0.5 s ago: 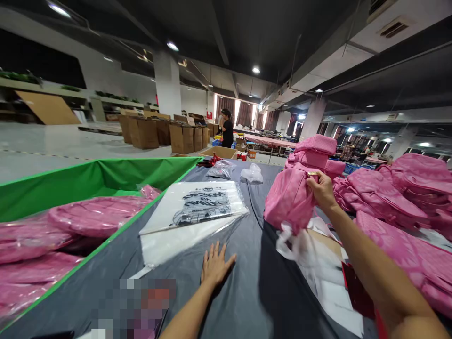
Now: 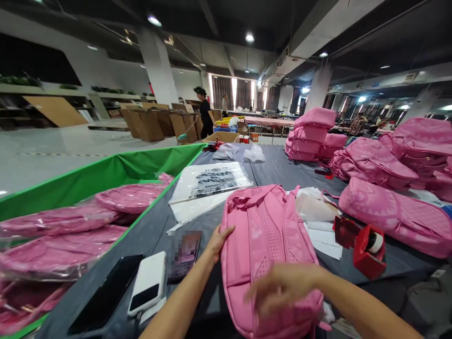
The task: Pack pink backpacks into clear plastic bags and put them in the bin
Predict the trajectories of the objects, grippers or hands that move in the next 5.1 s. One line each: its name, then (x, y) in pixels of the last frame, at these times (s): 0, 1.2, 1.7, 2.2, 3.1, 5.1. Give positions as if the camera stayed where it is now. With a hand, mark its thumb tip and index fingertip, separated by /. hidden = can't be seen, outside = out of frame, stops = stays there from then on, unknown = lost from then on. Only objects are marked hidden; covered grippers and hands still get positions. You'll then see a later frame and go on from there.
pink backpack: (268, 259) (256, 249) (255, 244) (253, 243) (259, 246) (259, 252)
right hand: (259, 306)/(254, 316) (225, 276)/(232, 275) (208, 212)/(211, 215) (224, 206)/(220, 206) (243, 270)/(242, 269) (288, 193)/(292, 200)

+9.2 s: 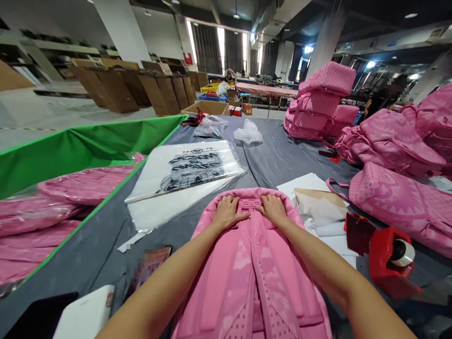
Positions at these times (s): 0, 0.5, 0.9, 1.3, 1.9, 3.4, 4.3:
pink backpack: (251, 268) (251, 258) (247, 257) (239, 250) (230, 241) (239, 257) (237, 325)
left hand: (249, 211)/(240, 202) (267, 221)/(257, 203) (253, 223)/(247, 206) (258, 221)/(246, 200) (250, 212)/(242, 194) (255, 274)/(265, 252) (254, 322)/(255, 268)
right hand: (254, 203)/(260, 198) (258, 196)/(260, 194) (268, 192)/(261, 185) (263, 191)/(258, 188) (220, 194)/(217, 188) (241, 320)/(237, 309) (249, 235)/(243, 225)

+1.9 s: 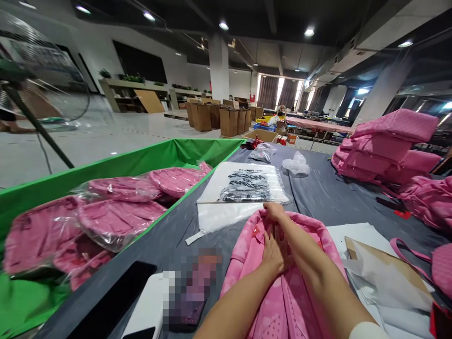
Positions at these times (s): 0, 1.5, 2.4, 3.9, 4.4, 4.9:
pink backpack: (282, 282) (301, 312) outside (279, 291) (284, 274) (280, 276)
left hand: (296, 252)/(289, 229) outside/(311, 314) outside/(300, 333) (295, 275)/(291, 247) (294, 272)/(288, 248) (299, 283)/(292, 246)
right hand: (267, 220)/(265, 213) outside (299, 284)/(292, 267) (250, 185)/(250, 185) (226, 219)/(231, 215) (273, 174)/(268, 179)

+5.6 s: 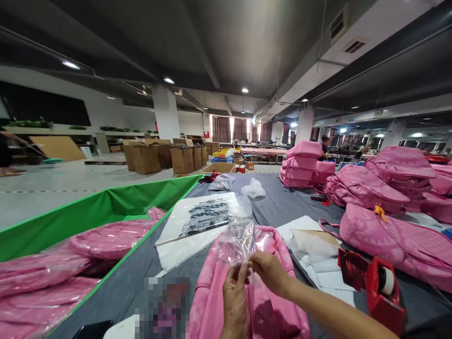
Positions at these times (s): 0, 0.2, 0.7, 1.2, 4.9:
pink backpack: (247, 287) (247, 287) (247, 287) (247, 287) (251, 320)
clear plastic bag: (239, 235) (235, 249) (233, 256) (214, 277) (250, 329)
left hand: (248, 261)/(246, 267) (237, 278)/(234, 284) (208, 281)/(207, 263) outside/(141, 328) outside
right hand: (249, 263)/(250, 272) (248, 247)/(249, 259) (216, 294)/(217, 278) (277, 236)/(272, 231) unknown

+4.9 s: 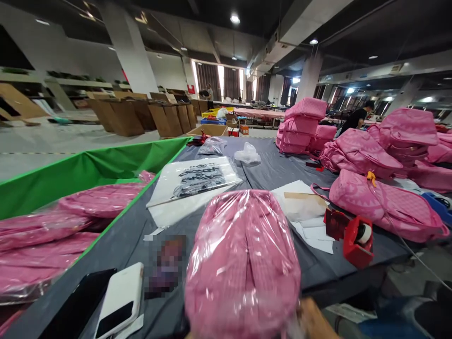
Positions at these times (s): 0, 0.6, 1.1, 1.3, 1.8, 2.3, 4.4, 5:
pink backpack: (244, 264) (246, 217) stops
clear plastic bag: (244, 268) (248, 238) (243, 235) (243, 235) (244, 235) (244, 235) (250, 228) (245, 239)
left hand: (212, 286)/(212, 286) (218, 322)/(221, 325) (279, 282)/(272, 277) (271, 281)/(267, 276) (275, 279)/(274, 277) (269, 279)/(267, 277) (290, 225)/(293, 217) (186, 303)/(180, 294)

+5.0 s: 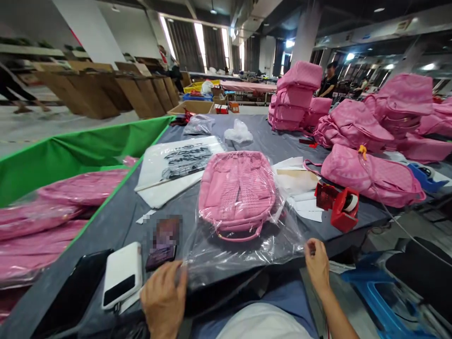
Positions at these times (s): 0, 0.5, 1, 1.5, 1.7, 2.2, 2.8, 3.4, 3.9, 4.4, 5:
clear plastic bag: (239, 215) (238, 219) (240, 220) (244, 217) (244, 216) (241, 204) (239, 205) (242, 203) (236, 206) stops
strip of clear tape: hidden hidden hidden hidden hidden hidden hidden hidden (362, 214) (351, 215) (341, 226)
left hand: (185, 271)/(179, 264) (170, 295)/(173, 289) unknown
right hand: (308, 243)/(310, 244) (316, 256)/(321, 264) (307, 239)/(309, 252) (313, 241)/(314, 232) (311, 254)/(308, 250) (302, 211)/(299, 219) (303, 211)/(300, 220) (296, 206)/(297, 213) (367, 216)/(368, 224) (349, 213)/(351, 221) (336, 220)/(342, 233)

